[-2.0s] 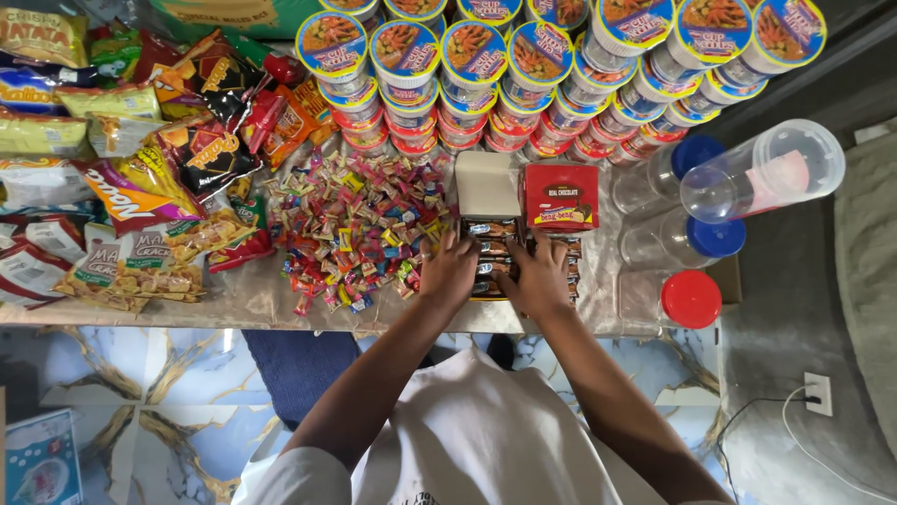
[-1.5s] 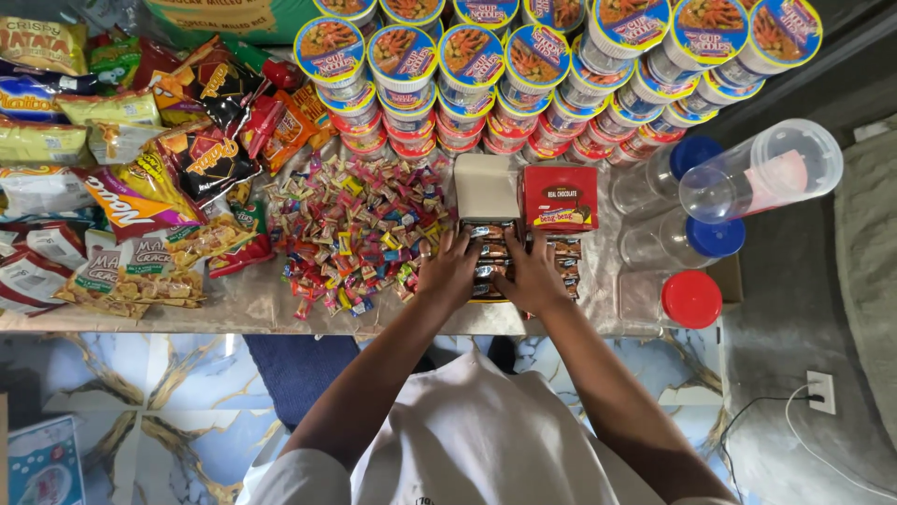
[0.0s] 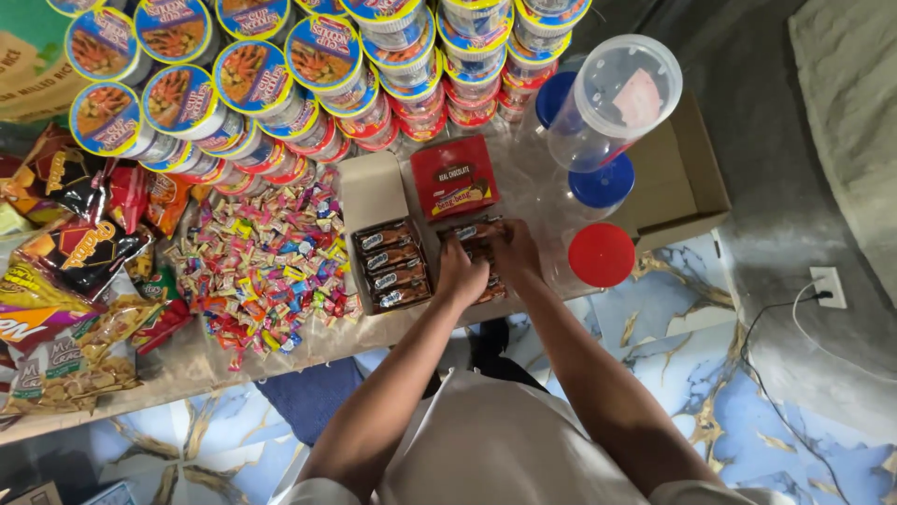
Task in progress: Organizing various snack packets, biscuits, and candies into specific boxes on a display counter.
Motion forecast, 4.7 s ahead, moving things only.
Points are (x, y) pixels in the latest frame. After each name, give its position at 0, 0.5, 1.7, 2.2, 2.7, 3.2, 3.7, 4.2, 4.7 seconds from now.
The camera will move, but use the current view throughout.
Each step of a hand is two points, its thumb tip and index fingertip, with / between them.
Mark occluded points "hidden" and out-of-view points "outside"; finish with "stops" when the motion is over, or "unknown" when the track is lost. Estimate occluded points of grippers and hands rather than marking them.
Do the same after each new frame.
brown wrapped chocolate bar: (475, 237) (439, 240) (405, 276) (404, 275) (405, 276) (405, 274) (404, 273) (397, 277) (397, 277)
left hand: (480, 260)/(459, 238) (406, 254)/(396, 243) (366, 303)/(363, 300) (366, 304)/(368, 306) (364, 296)/(369, 299) (362, 292)/(371, 284) (374, 296)/(379, 277) (472, 338)/(472, 320) (477, 312)/(469, 307)
right hand: (492, 232)/(495, 227) (451, 240)/(452, 224) (420, 280)/(419, 270) (405, 296)/(401, 286) (402, 301)/(403, 287) (397, 297)/(395, 271) (407, 280)/(406, 263) (497, 297)/(506, 300) (510, 296)/(507, 286)

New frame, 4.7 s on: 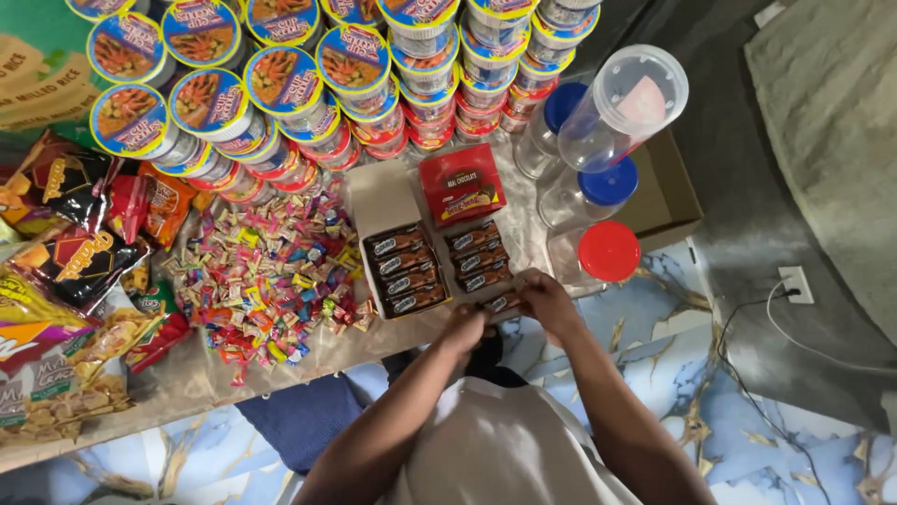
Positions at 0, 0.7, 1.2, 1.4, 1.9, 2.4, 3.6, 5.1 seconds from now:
brown wrapped chocolate bar: (500, 303) (413, 252) (392, 243) (391, 239) (393, 235) (401, 234) (395, 242) (395, 242)
brown wrapped chocolate bar: (485, 279) (485, 279) (485, 279) (485, 279) (485, 279) hidden (512, 272) (407, 268)
left hand: (490, 310)/(480, 306) (390, 258)/(388, 268) (369, 245)/(369, 248) (364, 245)/(352, 227) (353, 245)/(361, 232) (388, 252)/(378, 233) (496, 293)/(487, 287) (369, 279)/(367, 263)
right hand: (522, 292)/(518, 283) (440, 244)/(438, 225) (395, 250)/(384, 225) (406, 245)/(396, 220) (397, 244)/(393, 215) (418, 238)/(424, 221) (530, 263)/(532, 240) (410, 274)/(402, 255)

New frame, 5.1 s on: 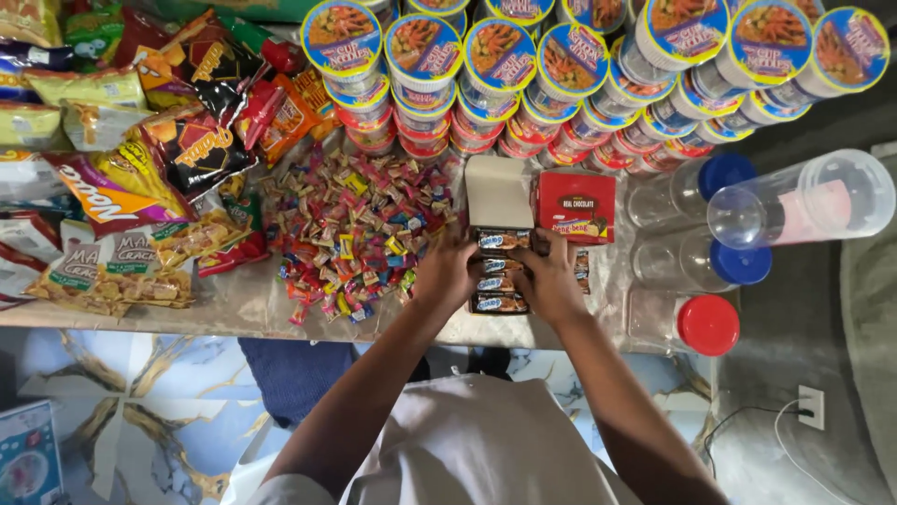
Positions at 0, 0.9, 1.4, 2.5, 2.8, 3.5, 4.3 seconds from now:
brown wrapped chocolate bar: (580, 276) (558, 283) (565, 298) (500, 261) stops
left hand: (471, 266)/(474, 250) (574, 343)/(562, 315) (571, 315)/(546, 295) (490, 292)/(485, 268) (472, 284)/(478, 281) (473, 277)/(491, 254) (569, 292)/(550, 265)
right hand: (513, 274)/(513, 254) (581, 283)/(597, 273) (584, 297)/(581, 291) (519, 295)/(519, 272) (521, 294)/(521, 269) (508, 288)/(526, 250) (589, 273)/(598, 245)

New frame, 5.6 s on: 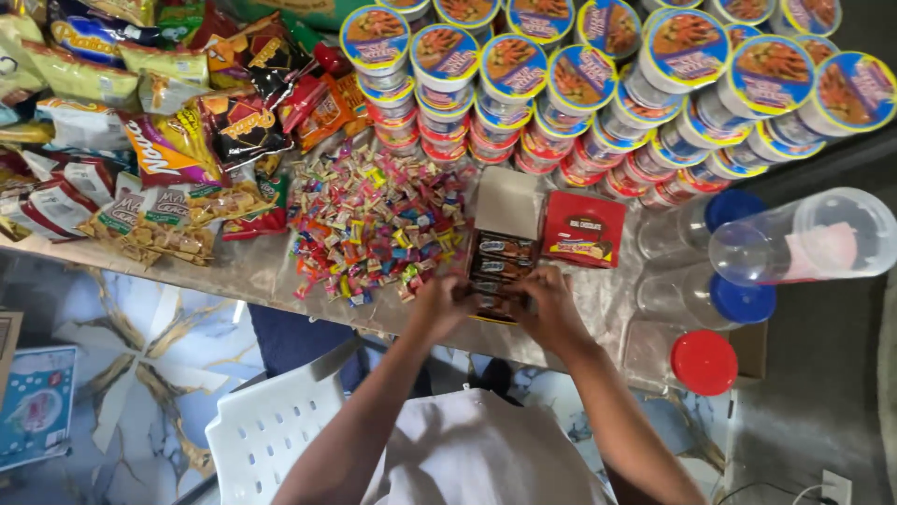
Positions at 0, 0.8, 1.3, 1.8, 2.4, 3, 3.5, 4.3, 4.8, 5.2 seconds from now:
left hand: (479, 300)/(469, 289) (474, 299)/(459, 285) (481, 301)/(457, 282) (478, 294)/(454, 269) (469, 272)/(470, 242) (482, 229)/(482, 220) (464, 254)/(463, 249) (469, 305)/(464, 296) (467, 310)/(456, 297) (466, 316)/(449, 298)
right hand: (511, 304)/(513, 286) (498, 307)/(496, 289) (498, 311)/(492, 296) (512, 313)/(519, 290) (521, 299)/(532, 270) (555, 232)/(553, 227) (564, 260)/(544, 259) (522, 311)/(524, 314) (516, 315)/(526, 320) (520, 327)/(530, 326)

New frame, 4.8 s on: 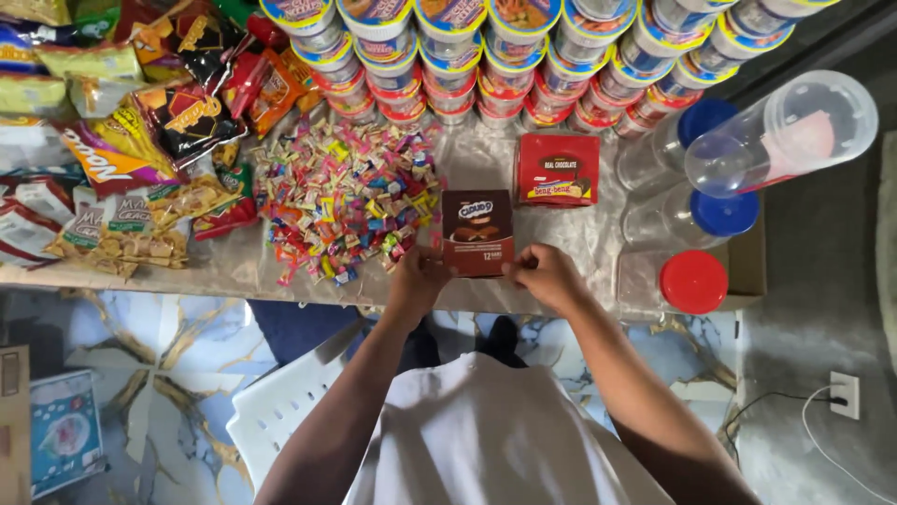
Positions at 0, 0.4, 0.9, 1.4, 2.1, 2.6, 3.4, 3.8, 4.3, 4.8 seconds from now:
brown Cloud 9 box: (478, 233) (482, 238) (482, 228) (478, 230) (490, 222) (567, 260) (572, 248) stops
left hand: (454, 267)/(442, 256) (456, 274)/(436, 258) (455, 237)/(444, 222) (444, 235)/(441, 229) (468, 231)/(455, 204) (535, 264)/(537, 253) (463, 260)/(458, 233) (462, 267)/(449, 240) (456, 232)/(458, 235) (466, 243)/(466, 212)
right hand: (504, 264)/(515, 268) (510, 276)/(521, 274) (521, 232)/(523, 235) (517, 236)/(514, 231) (520, 225)/(526, 218) (587, 263)/(599, 255) (516, 263)/(538, 227) (503, 264)/(509, 246) (522, 230)/(521, 225) (500, 259)/(510, 228)

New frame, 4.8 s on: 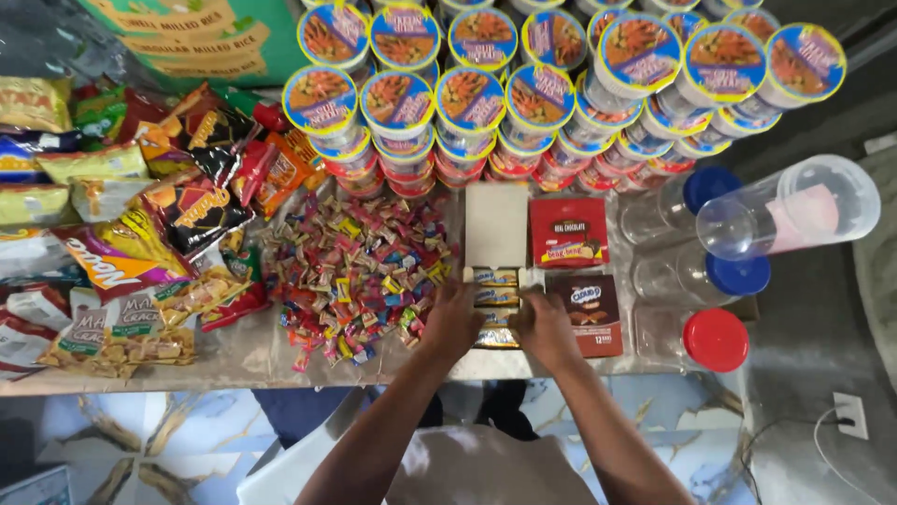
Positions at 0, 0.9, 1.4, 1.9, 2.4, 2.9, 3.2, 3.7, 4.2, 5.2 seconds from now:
yellow Cloud 9 box: (495, 307) (493, 314) (497, 305) (494, 302) (494, 303) (493, 301) (490, 301) (489, 305) (569, 306) (576, 311)
left hand: (481, 318)/(478, 288) (471, 260)/(458, 233) (458, 307)/(467, 318) (475, 339)/(467, 353) (477, 344)/(466, 358) (474, 344)/(455, 333) (472, 342)/(453, 322) (475, 336)/(459, 303) (559, 345)/(546, 305) (571, 323)/(554, 298)
right hand: (516, 331)/(522, 299) (512, 299)/(522, 277) (524, 317)/(523, 321) (517, 340)/(518, 333) (516, 343)/(520, 343) (516, 344)/(534, 315) (514, 338)/(526, 314) (519, 340)/(524, 305) (599, 343)/(614, 310) (596, 327)/(610, 317)

